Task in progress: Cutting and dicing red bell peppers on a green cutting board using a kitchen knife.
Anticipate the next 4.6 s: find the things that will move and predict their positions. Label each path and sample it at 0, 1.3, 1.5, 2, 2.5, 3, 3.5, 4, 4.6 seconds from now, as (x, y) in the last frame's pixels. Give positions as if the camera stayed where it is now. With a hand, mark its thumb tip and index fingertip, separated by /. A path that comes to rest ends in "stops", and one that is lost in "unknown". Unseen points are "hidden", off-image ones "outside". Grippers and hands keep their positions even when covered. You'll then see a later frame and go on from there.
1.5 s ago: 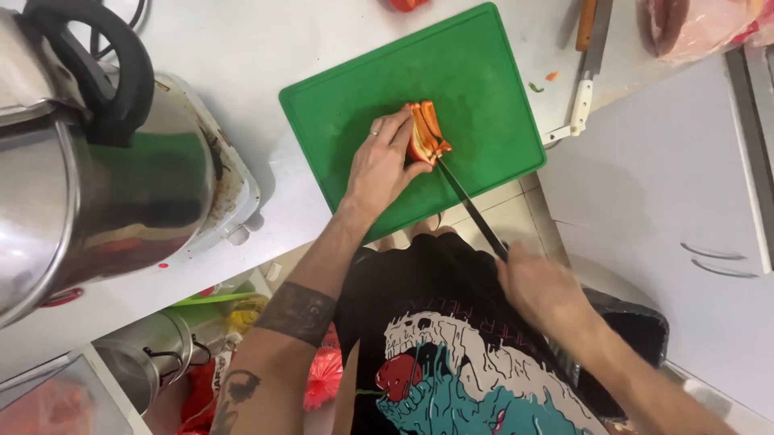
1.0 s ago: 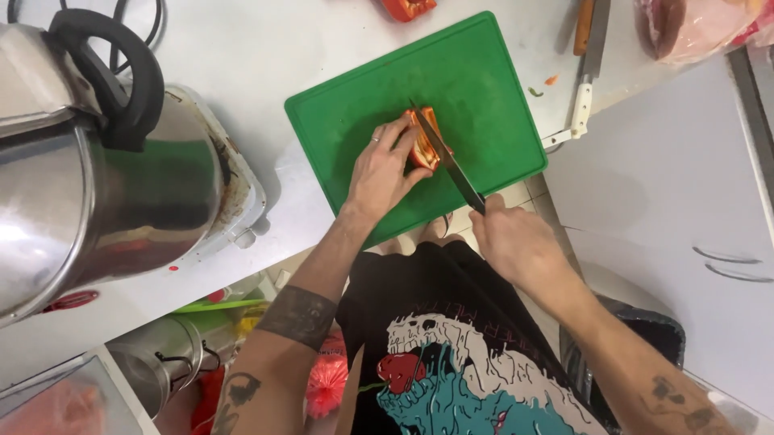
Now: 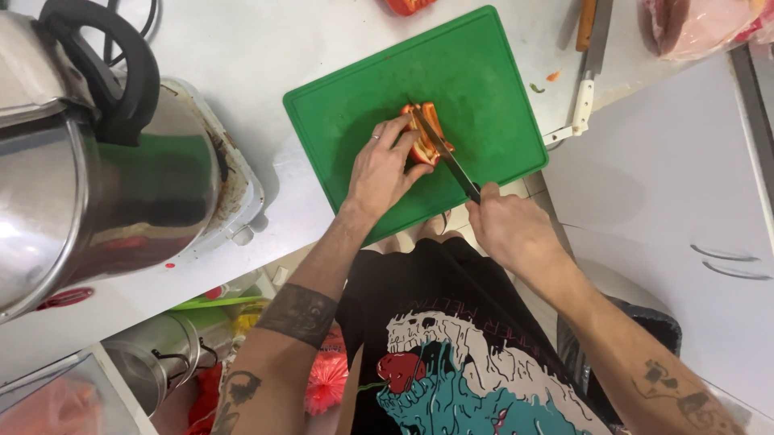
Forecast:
black-handled kitchen knife: (450, 161) (440, 156) (454, 189) (475, 204) (458, 165) (444, 167) (442, 164) (447, 161) (469, 210)
red bell pepper piece: (424, 134) (412, 133) (412, 135) (404, 136) (411, 133) (412, 139) stops
left hand: (430, 172)/(419, 134) (421, 166)/(411, 134) (420, 167)/(410, 135) (411, 171)/(399, 139) (413, 168)/(414, 139) (409, 159)/(410, 143) (413, 157)/(412, 143) (421, 153)/(417, 143) (418, 153)/(411, 144)
right hand: (467, 204)/(492, 215) (460, 198)/(484, 205) (480, 239)/(499, 246) (493, 261)/(514, 275) (472, 210)/(494, 225) (461, 210)/(485, 221) (460, 208)/(485, 219) (466, 202)/(487, 211) (496, 272)/(517, 279)

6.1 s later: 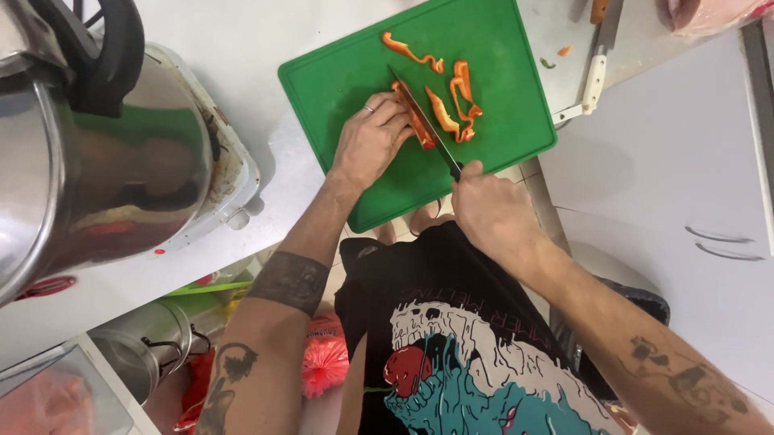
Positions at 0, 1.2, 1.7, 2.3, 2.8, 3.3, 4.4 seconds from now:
black-handled kitchen knife: (433, 133) (508, 138) (532, 48) (495, 0) (519, 16) (504, 54) (506, 60)
red bell pepper piece: (415, 118) (442, 107) (439, 95) (440, 114) (439, 108) (435, 101) (441, 94)
left hand: (419, 128)/(413, 122) (461, 147)/(444, 96) (471, 105)/(421, 70) (423, 46)/(399, 61) (432, 101)/(424, 109) (464, 105)/(428, 93) (466, 107)/(434, 78)
right hand: (456, 187)/(477, 185) (530, 188)/(551, 197) (569, 86)/(587, 86) (545, 41)/(558, 53) (568, 47)/(572, 59) (552, 81)/(559, 82) (552, 85)/(563, 84)

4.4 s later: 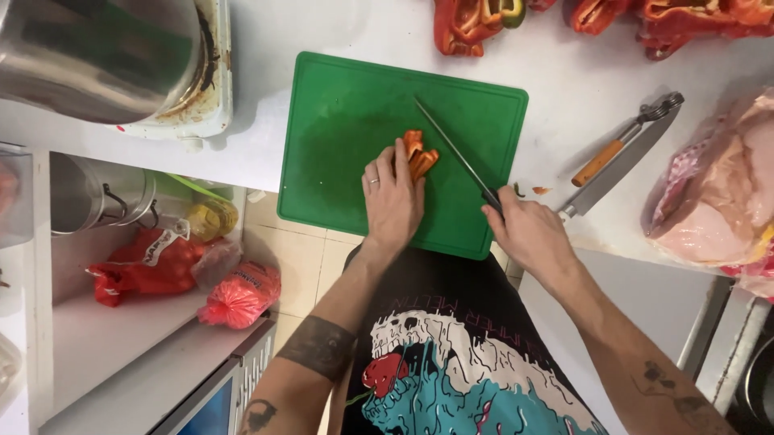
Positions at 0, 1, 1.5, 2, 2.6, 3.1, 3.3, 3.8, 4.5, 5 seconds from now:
black-handled kitchen knife: (466, 166) (428, 167) (443, 180) (419, 181) (408, 165) (420, 167) (412, 182) (486, 147) (590, 156) (569, 167)
red bell pepper piece: (417, 157) (417, 161) (414, 168) (400, 172) (404, 169) (393, 176) (390, 178) (438, 147) stops
left hand: (421, 181)/(399, 141) (415, 174)/(396, 146) (416, 176)/(396, 150) (414, 195)/(376, 156) (407, 183)/(381, 155) (409, 194)/(369, 153) (403, 201)/(367, 162) (425, 176)/(420, 145) outside outside
right hand: (485, 211)/(500, 216) (447, 223)/(465, 225) (457, 232)/(475, 232) (440, 237)/(461, 235) (433, 221)/(448, 216) (440, 221)/(461, 216) (438, 235)/(459, 231) (496, 201)/(517, 206) (577, 227)/(579, 240) (552, 235)/(555, 248)

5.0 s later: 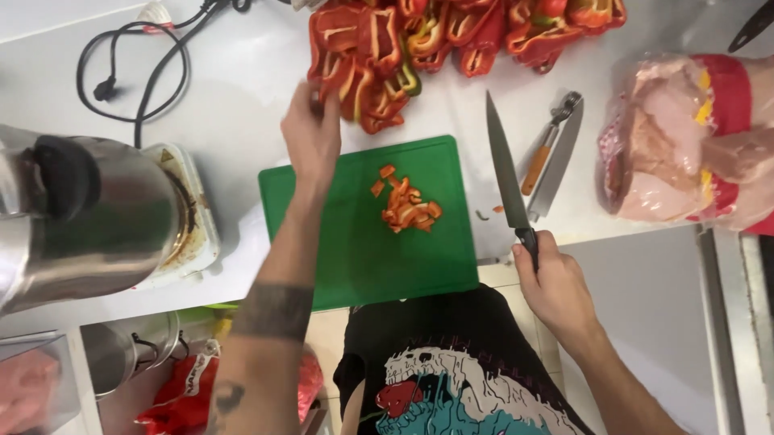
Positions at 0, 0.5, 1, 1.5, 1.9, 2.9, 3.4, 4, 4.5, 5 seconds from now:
black-handled kitchen knife: (509, 185) (346, 259) (334, 274) (336, 259) (352, 312) (337, 264) (353, 321) (330, 280) (356, 325) (328, 293)
red bell pepper piece: (322, 99) (315, 247) (314, 250) (324, 250) (321, 247) (321, 255) (317, 254) (317, 257) (314, 257) (310, 262)
left hand: (333, 87)/(331, 97) (323, 271)/(300, 242) (320, 281)/(301, 227) (331, 275)/(318, 226) (327, 275)/(309, 225) (326, 283)/(309, 236) (323, 282)/(304, 235) (321, 284)/(302, 239) (321, 283)/(298, 239) (309, 288)/(303, 261)
right hand: (519, 247)/(529, 256) (350, 306)/(370, 312) (337, 322)/(357, 330) (338, 311)/(364, 311) (351, 376)/(377, 383) (352, 316)/(371, 315) (360, 382)/(384, 395) (335, 325)/(360, 332) (362, 383)/(389, 391) (334, 343)/(359, 351)

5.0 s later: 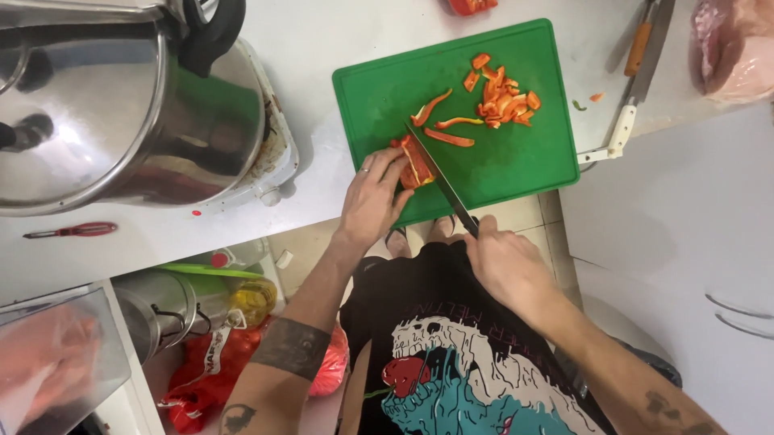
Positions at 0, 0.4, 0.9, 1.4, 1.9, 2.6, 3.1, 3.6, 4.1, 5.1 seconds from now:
black-handled kitchen knife: (446, 188) (435, 169) (477, 208) (438, 181) (457, 219) (465, 209) (433, 193) (424, 174) (456, 217) (538, 128)
red bell pepper piece: (415, 162) (414, 161) (411, 163) (411, 162) (408, 161) (408, 163) (406, 164) (407, 162) (408, 161) (450, 131)
left hand: (412, 194)/(409, 160) (416, 187)/(409, 165) (418, 190)/(406, 166) (421, 188)/(408, 166) (422, 187)/(408, 166) (420, 188)/(407, 166) (416, 189)/(407, 166) (420, 186)/(408, 169) (419, 183)/(406, 166) (444, 130)/(431, 115)
right hand: (465, 237)/(486, 248) (456, 217)/(474, 222) (489, 262)/(513, 277) (460, 230)/(480, 237) (478, 271)/(503, 278) (488, 260)/(503, 270) (456, 242)/(474, 246) (450, 221)/(464, 222) (482, 272)/(503, 272) (566, 183)/(583, 189)

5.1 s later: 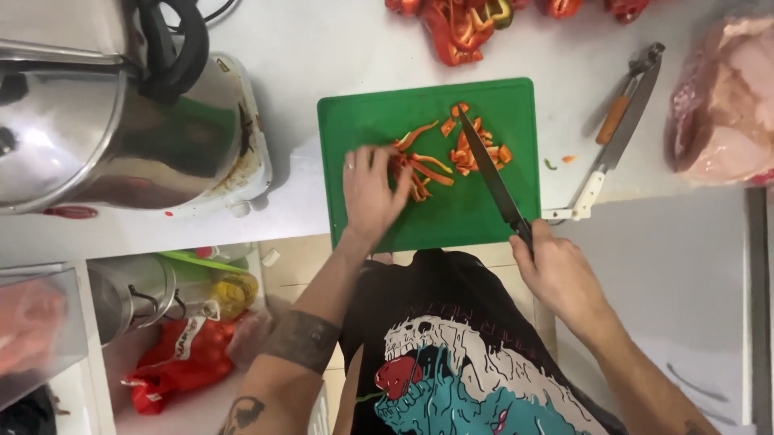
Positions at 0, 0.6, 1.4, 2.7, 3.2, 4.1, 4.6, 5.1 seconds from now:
black-handled kitchen knife: (495, 184) (531, 156) (520, 171) (442, 191) (439, 192) (476, 193) (572, 164) (620, 175)
red bell pepper piece: (412, 173) (439, 169) (430, 162) (422, 177) (423, 174) (422, 158) (476, 152) (471, 152)
left hand: (408, 171)/(396, 156) (429, 155)/(433, 156) (426, 190)/(417, 144) (424, 202)/(413, 184) (422, 192)/(412, 182) (414, 175)/(411, 163) (480, 168)/(472, 127) (501, 8)/outside
right hand: (511, 241)/(530, 249) (557, 210)/(565, 221) (542, 226)/(553, 227) (477, 241)/(491, 236) (479, 239)/(490, 222) (506, 241)/(520, 234) (595, 217)/(605, 222) (629, 234)/(630, 236)

